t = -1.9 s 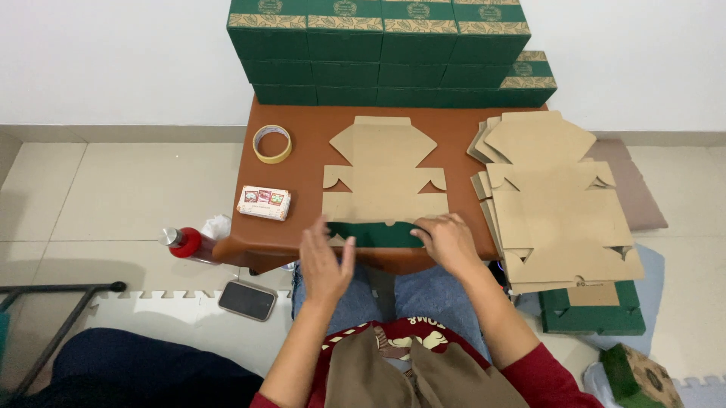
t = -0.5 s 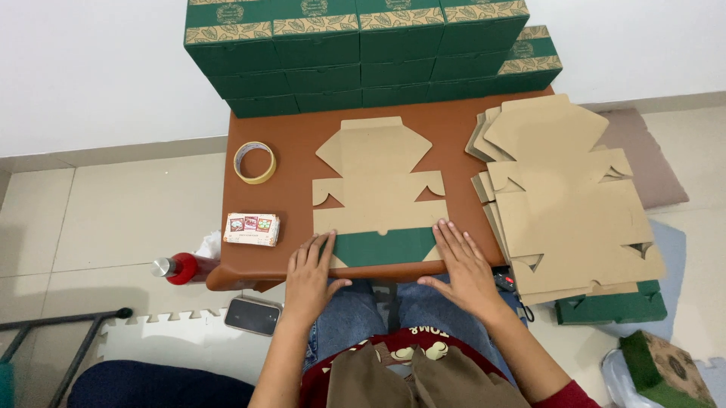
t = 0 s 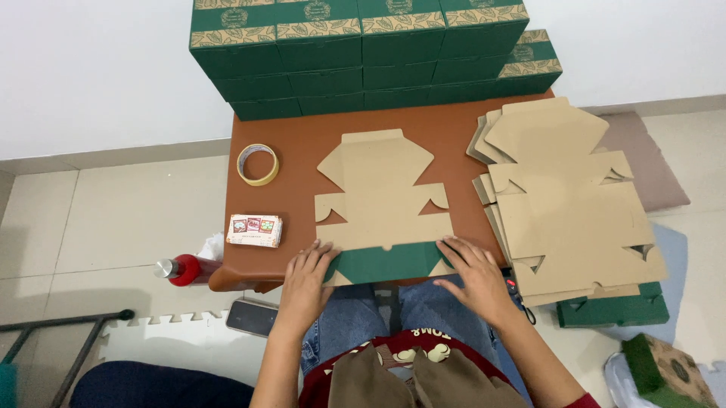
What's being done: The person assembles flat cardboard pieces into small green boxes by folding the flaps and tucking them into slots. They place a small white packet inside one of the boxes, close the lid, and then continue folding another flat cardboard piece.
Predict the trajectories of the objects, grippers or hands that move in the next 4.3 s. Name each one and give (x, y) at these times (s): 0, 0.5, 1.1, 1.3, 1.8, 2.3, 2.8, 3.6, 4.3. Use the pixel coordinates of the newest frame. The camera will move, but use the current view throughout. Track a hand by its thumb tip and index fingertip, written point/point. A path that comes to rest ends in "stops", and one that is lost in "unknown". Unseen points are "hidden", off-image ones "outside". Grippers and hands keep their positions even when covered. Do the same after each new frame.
green and brown cardboard folding box: (381, 213) (388, 221) (384, 208) (383, 207) (410, 188) (397, 188) (383, 206) (384, 204) (385, 200)
left hand: (332, 287)/(339, 253) (327, 239)/(324, 247) (334, 226)/(318, 213) (327, 226)/(322, 214) (346, 232)/(329, 219) (338, 233)/(337, 220) (385, 223)/(364, 194) (384, 222)/(368, 191) (412, 226)/(374, 186)
right hand: (438, 282)/(435, 245) (459, 235)/(461, 234) (433, 251)/(416, 234) (388, 268)/(385, 241) (388, 222)/(373, 201) (406, 211)/(425, 175) (395, 256)/(425, 221) (396, 189)/(416, 165) (437, 227)/(437, 211)

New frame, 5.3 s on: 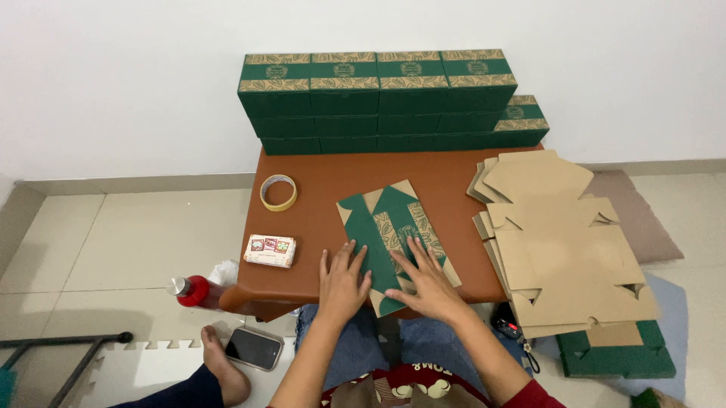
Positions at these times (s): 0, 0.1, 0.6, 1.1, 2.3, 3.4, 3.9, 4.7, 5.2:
green and brown cardboard folding box: (396, 244) (395, 244) (391, 249) (388, 250) (396, 209) (393, 219) (387, 222) stops
left hand: (369, 271)/(368, 248) (369, 272)/(367, 248) (368, 274)/(366, 251) (368, 272)/(365, 250) (386, 278)/(391, 253) (359, 276)/(369, 275) (362, 291)/(359, 278) (400, 283)/(389, 260) (398, 275)/(389, 240)
right hand: (383, 292)/(389, 253) (396, 271)/(399, 249) (383, 202)/(394, 182) (380, 192)/(389, 171) (430, 176)/(458, 151) (457, 285)/(450, 277) (444, 290)/(436, 278) (419, 282)/(411, 266) (417, 287)/(404, 263)

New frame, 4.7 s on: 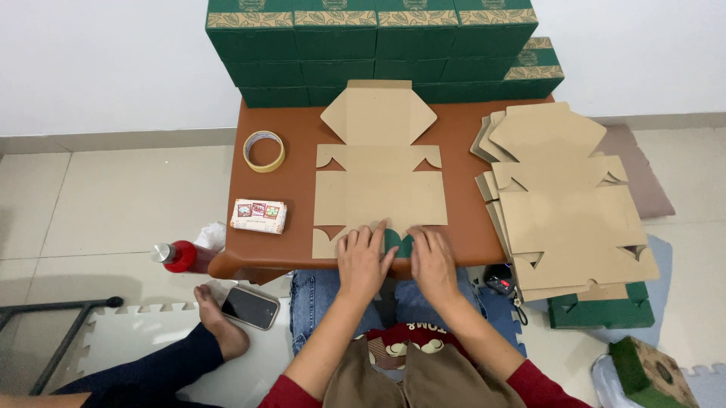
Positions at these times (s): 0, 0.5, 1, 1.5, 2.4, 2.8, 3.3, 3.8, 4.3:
left hand: (396, 248)/(385, 224) (395, 240)/(385, 204) (395, 241)/(392, 220) (395, 240)/(393, 221) (394, 242)/(388, 224) (340, 267)/(308, 250) (384, 283)/(365, 250) (365, 250)/(358, 234) (380, 252)/(358, 225)
right hand: (416, 247)/(407, 230) (414, 252)/(401, 228) (415, 207)/(405, 188) (402, 193)/(401, 171) (388, 217)/(399, 189) stops

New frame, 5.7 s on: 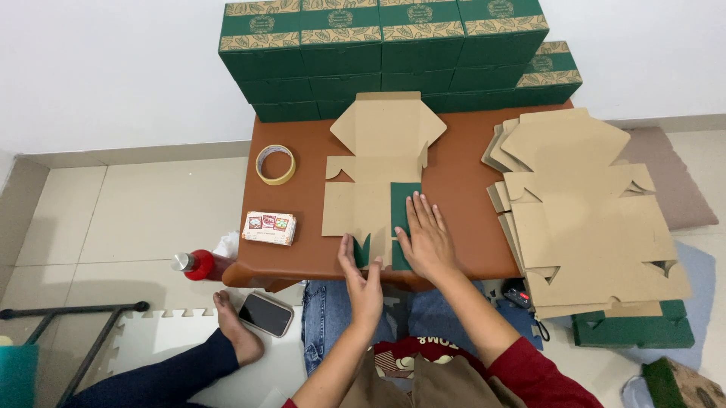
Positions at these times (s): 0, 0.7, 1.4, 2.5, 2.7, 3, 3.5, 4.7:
green and brown cardboard folding box: (382, 190) (388, 189) (389, 190) (390, 187) (388, 189) (391, 213) (392, 221) (390, 220)
left hand: (379, 261)/(344, 235) (386, 252)/(359, 221) (381, 199)/(368, 193) (375, 180)/(367, 156) (377, 181)/(368, 157) (378, 205)/(368, 179) (372, 187)/(337, 171) (374, 184)/(361, 150)
right hand: (396, 229)/(407, 201) (399, 229)/(397, 194) (404, 232)/(380, 230) (385, 238)/(380, 215) (380, 245)/(380, 215) (389, 269)/(384, 238) (419, 178)/(430, 169) (444, 162)/(446, 153)

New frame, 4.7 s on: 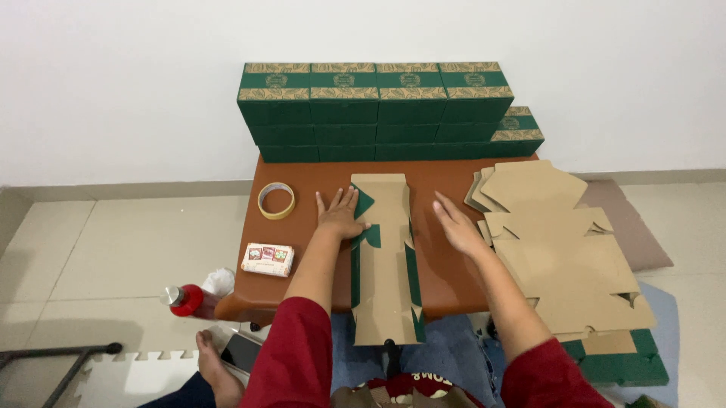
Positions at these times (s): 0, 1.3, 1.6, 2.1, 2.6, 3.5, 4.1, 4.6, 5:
green and brown cardboard folding box: (382, 256) (377, 251) (375, 249) (377, 250) (369, 254) (379, 246) (391, 236) (384, 237) (383, 240)
left hand: (368, 222)/(356, 191) (321, 236)/(321, 234) (344, 297)/(340, 291) (405, 276)/(404, 275) (401, 275)/(401, 277) (414, 289)/(418, 292) (401, 321)/(396, 296) (359, 300)/(363, 282) (350, 299)/(343, 300)
right hand: (434, 201)/(434, 194) (463, 270)/(464, 265) (472, 225)/(471, 203) (466, 290)/(459, 283) (434, 282)/(429, 280) (474, 259)/(460, 242) (412, 305)/(399, 297) (393, 280)/(389, 270) (373, 280)/(370, 273)

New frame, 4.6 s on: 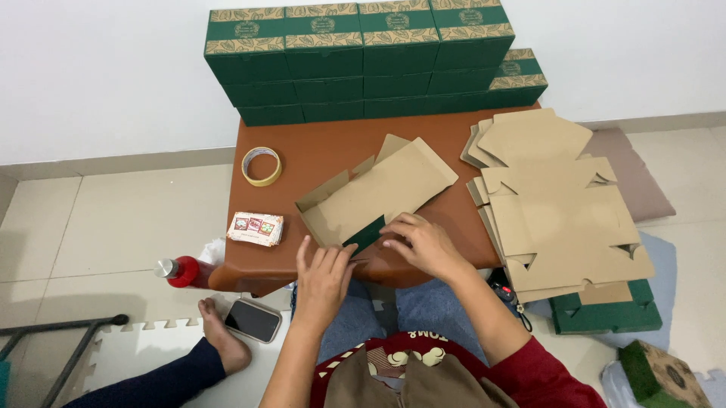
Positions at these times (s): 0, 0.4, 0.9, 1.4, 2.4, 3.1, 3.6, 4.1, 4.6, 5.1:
green and brown cardboard folding box: (374, 198) (374, 201) (377, 203) (378, 202) (375, 198) (365, 195) (361, 199) stops
left hand: (352, 263)/(354, 245) (343, 263)/(336, 264) (329, 254)/(326, 262) (348, 252)/(342, 249) (351, 249)/(350, 252) (361, 255)/(355, 248) (358, 253)/(374, 230) (325, 224)/(328, 221) (345, 231)/(350, 229) (351, 232)/(353, 228)
right hand: (386, 242)/(381, 232) (365, 242)/(362, 236) (363, 237)/(365, 241) (405, 232)/(386, 218) (388, 236)/(380, 236) (396, 226)/(382, 229) (380, 258)/(380, 249) (390, 240)/(392, 240) (386, 237)/(391, 242) (379, 242)/(384, 246)

